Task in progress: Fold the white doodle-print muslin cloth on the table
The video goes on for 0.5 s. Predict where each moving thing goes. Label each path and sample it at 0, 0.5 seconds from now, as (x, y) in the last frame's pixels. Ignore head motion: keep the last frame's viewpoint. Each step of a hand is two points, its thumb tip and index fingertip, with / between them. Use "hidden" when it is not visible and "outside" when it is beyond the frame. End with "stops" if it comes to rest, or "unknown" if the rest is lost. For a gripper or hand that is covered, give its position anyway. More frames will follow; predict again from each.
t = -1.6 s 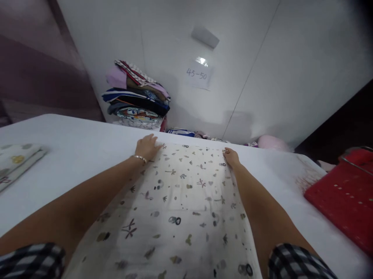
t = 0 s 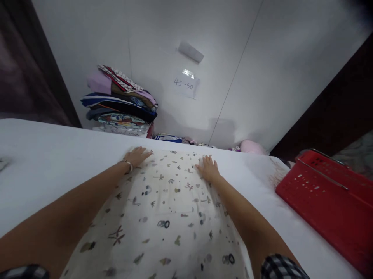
left hand: (150, 156)/(150, 152) (137, 168)/(133, 159)
right hand: (197, 165)/(204, 158) (204, 178)/(208, 170)

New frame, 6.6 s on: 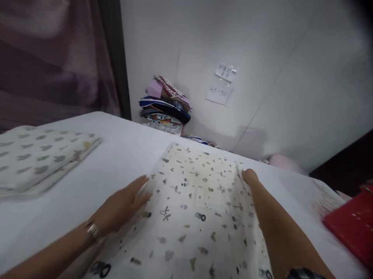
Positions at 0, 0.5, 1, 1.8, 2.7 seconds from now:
right hand: (244, 172)/(245, 174) (246, 172)/(243, 171) (242, 168)/(239, 167) (226, 167)/(230, 161) (221, 191)/(226, 178)

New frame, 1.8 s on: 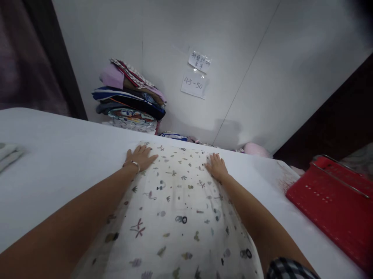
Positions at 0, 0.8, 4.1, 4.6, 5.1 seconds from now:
white doodle-print muslin cloth: (175, 211) (174, 211) (171, 235) (173, 240) (171, 267)
right hand: (207, 163)/(210, 156) (203, 190)/(207, 175) outside outside outside

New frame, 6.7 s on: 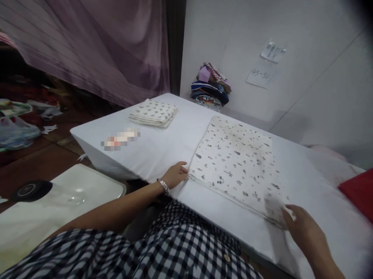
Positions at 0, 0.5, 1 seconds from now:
right hand: (281, 212)/(281, 209) (192, 179)/(190, 175) (190, 179)/(186, 177)

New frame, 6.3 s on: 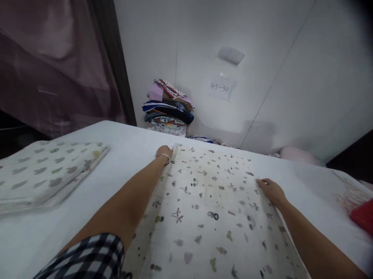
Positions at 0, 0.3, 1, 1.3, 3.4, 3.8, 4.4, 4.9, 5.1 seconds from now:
left hand: (172, 151)/(170, 153) (172, 146)/(169, 148) (185, 159)/(180, 152) (185, 159)/(180, 153) (185, 158)/(177, 151) stops

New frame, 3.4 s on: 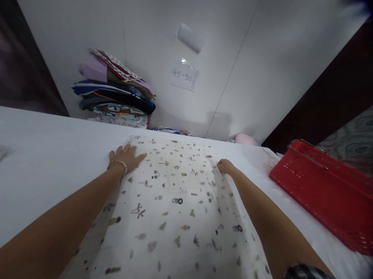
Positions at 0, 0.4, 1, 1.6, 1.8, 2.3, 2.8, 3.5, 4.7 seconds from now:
right hand: (219, 168)/(218, 169) (215, 164)/(215, 165) (213, 158)/(214, 159) (212, 151)/(213, 153) (212, 150)/(212, 152) (211, 149)/(210, 150) (214, 148)/(212, 148) unknown

